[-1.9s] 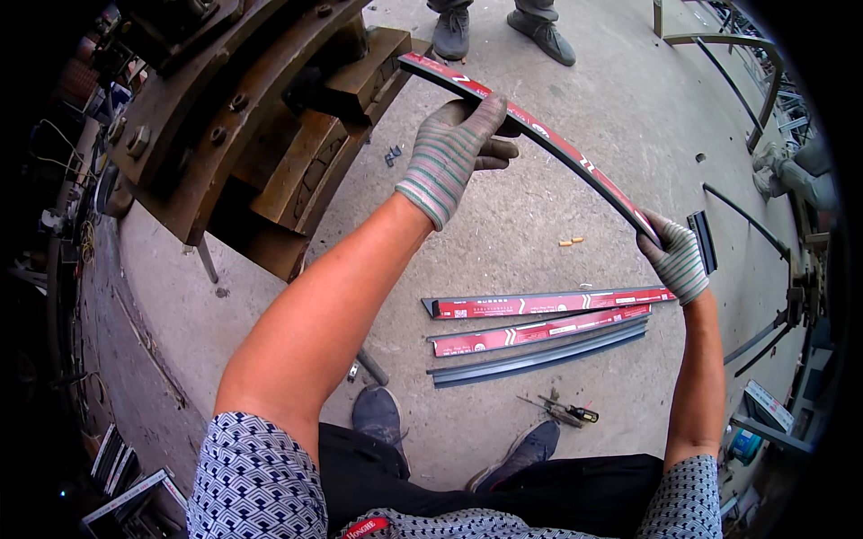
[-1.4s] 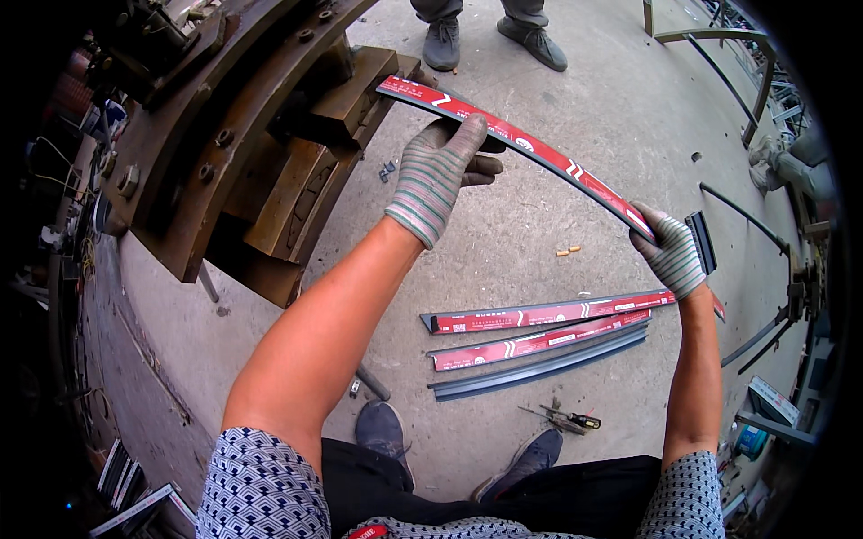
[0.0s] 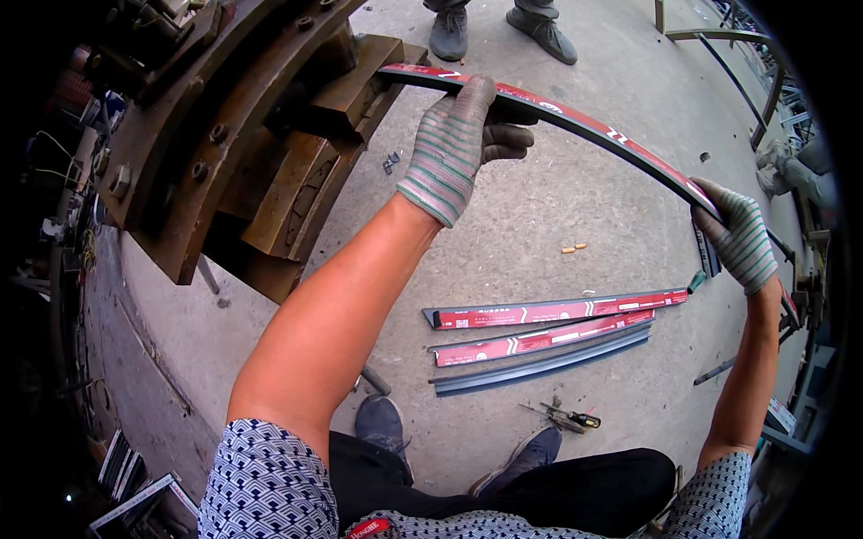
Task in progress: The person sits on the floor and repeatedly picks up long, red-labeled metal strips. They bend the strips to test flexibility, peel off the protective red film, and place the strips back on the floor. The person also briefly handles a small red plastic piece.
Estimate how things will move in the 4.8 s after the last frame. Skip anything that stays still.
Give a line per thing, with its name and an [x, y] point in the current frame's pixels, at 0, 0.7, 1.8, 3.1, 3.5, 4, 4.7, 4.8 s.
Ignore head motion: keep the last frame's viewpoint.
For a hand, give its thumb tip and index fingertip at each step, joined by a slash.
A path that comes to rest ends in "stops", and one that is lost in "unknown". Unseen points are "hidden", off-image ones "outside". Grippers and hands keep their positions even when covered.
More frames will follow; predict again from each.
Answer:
long red-labeled metal strip: [614, 139] [612, 158] [605, 193] [594, 199] [598, 187] [592, 165] [610, 180] [614, 183]
left hand: [483, 77]/[513, 103] [478, 82]/[511, 115] [463, 90]/[495, 123] [462, 98]/[481, 120] [466, 97]/[494, 119] [493, 122]/[505, 159] [518, 456]/[498, 429] [528, 482]/[510, 459]
right hand: [693, 208]/[690, 186] [687, 237]/[687, 217] [687, 301]/[704, 265] [645, 269]/[657, 240] [620, 230]/[628, 210] [579, 172]/[590, 163] [569, 167]/[583, 168] [568, 167]/[583, 169]

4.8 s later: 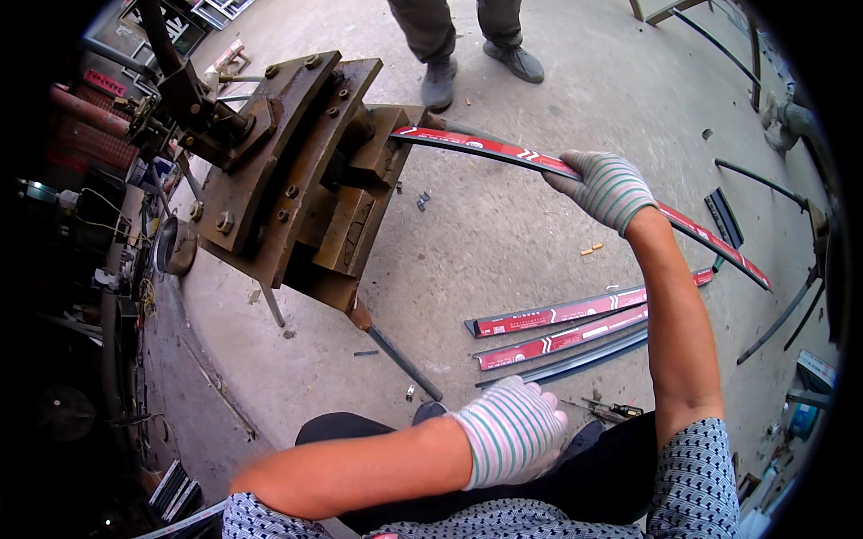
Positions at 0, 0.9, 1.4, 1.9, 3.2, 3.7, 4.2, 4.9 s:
long red-labeled metal strip: [591, 181] [595, 176] [597, 176] [598, 176] [587, 142] [621, 121] [634, 139] [593, 159]
small pointed red and gray offcut: hidden hidden hidden hidden hidden [346, 249] [335, 274] [304, 348]
left hand: [552, 448]/[534, 427] [542, 434]/[518, 414] [543, 433]/[518, 414] [543, 434]/[519, 415] [395, 394]/[396, 400] [349, 265]/[341, 257] [349, 252]/[346, 248] [300, 349]/[316, 342]
right hand: [547, 178]/[566, 176] [544, 176]/[569, 178] [543, 173]/[571, 177] [541, 174]/[568, 172] [559, 162]/[578, 149] [608, 155]/[612, 150] [597, 163]/[604, 154] [573, 179]/[575, 146]

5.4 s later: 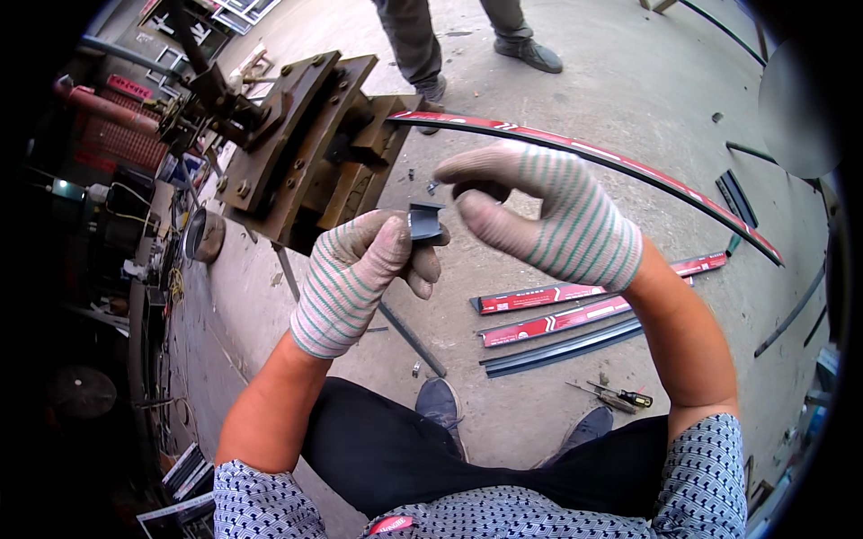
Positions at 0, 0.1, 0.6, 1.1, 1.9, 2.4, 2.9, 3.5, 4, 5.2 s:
small pointed red and gray offcut: [425, 222] [457, 210] [495, 165] [479, 181] [460, 207] [467, 207] [446, 197] [441, 188] [459, 198] [733, 65]
left hand: [397, 217]/[428, 238] [428, 207]/[457, 233] [435, 189]/[489, 211] [440, 200]/[462, 195] [441, 207]/[452, 192] [447, 204]/[455, 197] [414, 189]/[417, 185] [419, 183]/[416, 178] [433, 193]/[433, 188] [477, 231]/[476, 240]
right hand: [469, 211]/[455, 178] [474, 212]/[459, 188] [509, 161]/[497, 162] [500, 186]/[487, 161] [502, 226]/[479, 204] [505, 233]/[489, 208] [489, 211]/[469, 153] [492, 184]/[510, 168] [466, 223]/[483, 197] [689, 71]/[718, 70]

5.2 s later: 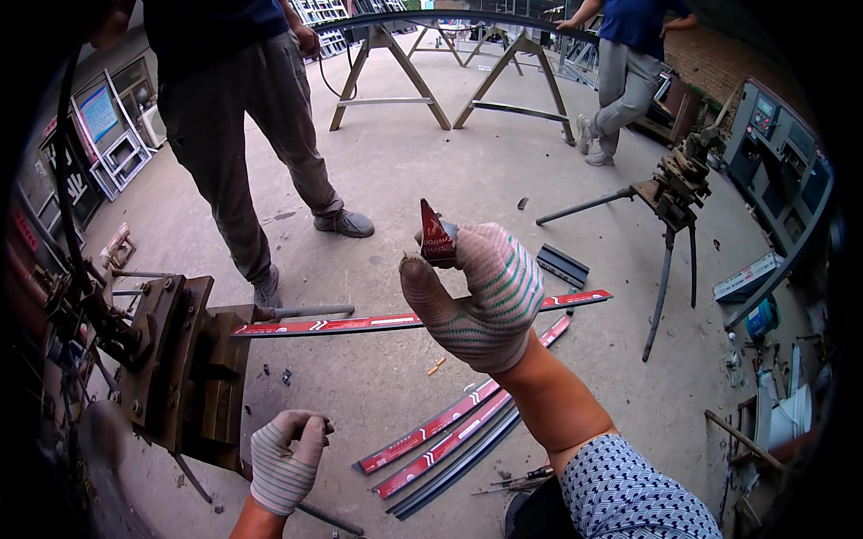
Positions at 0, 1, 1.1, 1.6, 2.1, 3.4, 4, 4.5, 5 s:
small pointed red and gray offcut: [436, 234] [440, 218] [442, 217] [446, 214] [440, 215] [612, 201] [596, 219] [619, 231] [326, 337]
left hand: [315, 420]/[319, 425] [325, 428]/[328, 426] [327, 429]/[328, 427] [330, 429]/[332, 428] [332, 430]/[333, 429] [334, 431]/[335, 428] [338, 435]/[337, 429] [343, 438]/[341, 430] [347, 440]/[347, 434]
right hand: [402, 261]/[425, 245] [410, 244]/[433, 227] [410, 244]/[433, 227] [417, 240]/[431, 213] [411, 244]/[427, 216] [579, 227]/[582, 179] [551, 254]/[565, 186] [564, 256]/[575, 194] [329, 359]/[329, 323]

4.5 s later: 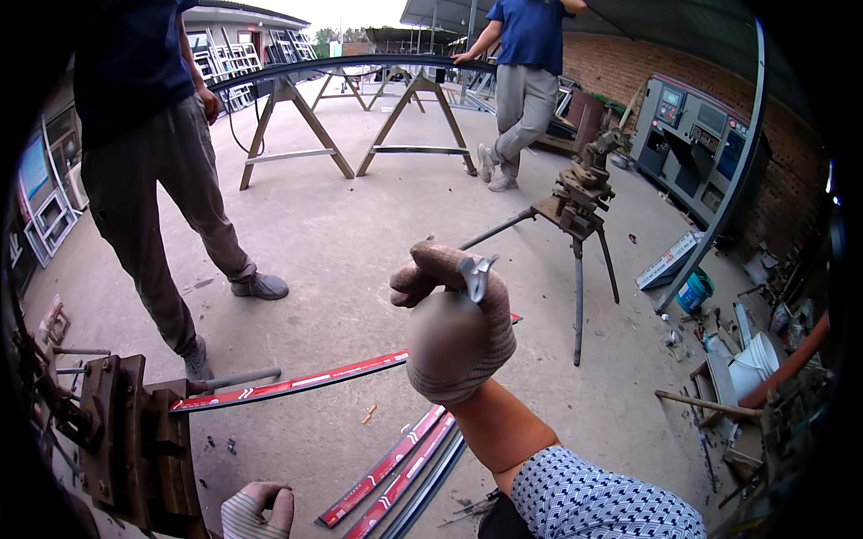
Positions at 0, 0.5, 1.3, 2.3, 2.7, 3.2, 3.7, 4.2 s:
long red-labeled metal strip: [356, 368] [356, 368] [354, 371] [315, 370] [360, 334] [372, 358] [343, 392] [341, 367]
small pointed red and gray offcut: [476, 276] [249, 404] hidden hidden hidden hidden hidden hidden
left hand: [287, 495]/[284, 489] [292, 497]/[291, 492] [291, 495]/[289, 489] [287, 499]/[286, 495] [281, 496]/[278, 487] [263, 471]/[254, 460] [255, 477]/[236, 444] [245, 470]/[230, 442]
right hand: [422, 311]/[430, 250] [256, 425]/[249, 391] [298, 395]/[303, 377] [327, 378]/[335, 368] [381, 341]/[383, 336] [379, 357]/[373, 348] [375, 366]/[363, 358] [374, 332]/[391, 303]

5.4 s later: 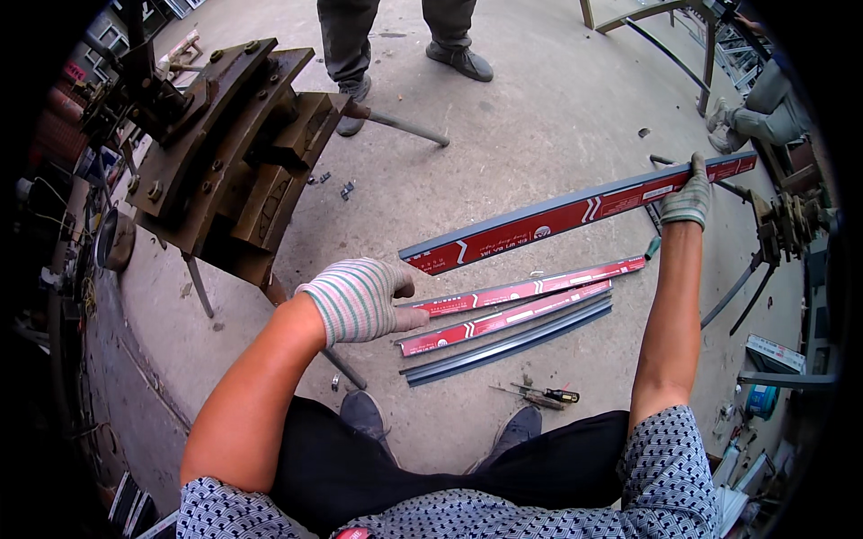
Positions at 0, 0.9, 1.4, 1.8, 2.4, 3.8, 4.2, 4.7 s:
long red-labeled metal strip: [614, 202] [558, 150] [525, 184] [512, 189] stops
left hand: [427, 321]/[399, 292] [425, 297]/[399, 287] [414, 240]/[398, 236] [410, 234]/[396, 236] [411, 232]/[396, 234] [370, 139]/[385, 170] [359, 120]/[364, 142] [356, 116]/[364, 141]
right hand: [697, 148]/[686, 158] [559, 168]/[569, 156] [538, 197]/[547, 189] [523, 205]/[531, 192] [516, 206]/[522, 194] [531, 218]/[538, 191] [537, 218]/[543, 189] [543, 214]/[546, 190]

